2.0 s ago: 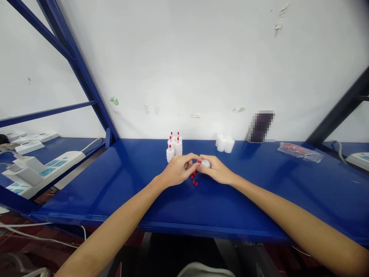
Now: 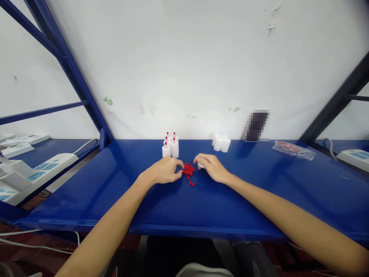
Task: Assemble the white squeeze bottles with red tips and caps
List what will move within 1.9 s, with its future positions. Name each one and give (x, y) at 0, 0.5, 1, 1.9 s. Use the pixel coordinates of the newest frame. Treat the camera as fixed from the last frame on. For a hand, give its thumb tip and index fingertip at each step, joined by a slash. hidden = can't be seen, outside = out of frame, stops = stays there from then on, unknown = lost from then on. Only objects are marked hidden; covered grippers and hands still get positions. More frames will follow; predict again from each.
small red cap: hidden (184, 168) (194, 165) (193, 167)
left hand: (182, 172)/(185, 172) (184, 170)/(186, 169) (196, 167)/(195, 164) (195, 171)/(198, 170)
right hand: (197, 157)/(195, 165) (195, 161)/(191, 162) (196, 158)/(198, 169) (193, 167)/(197, 175)

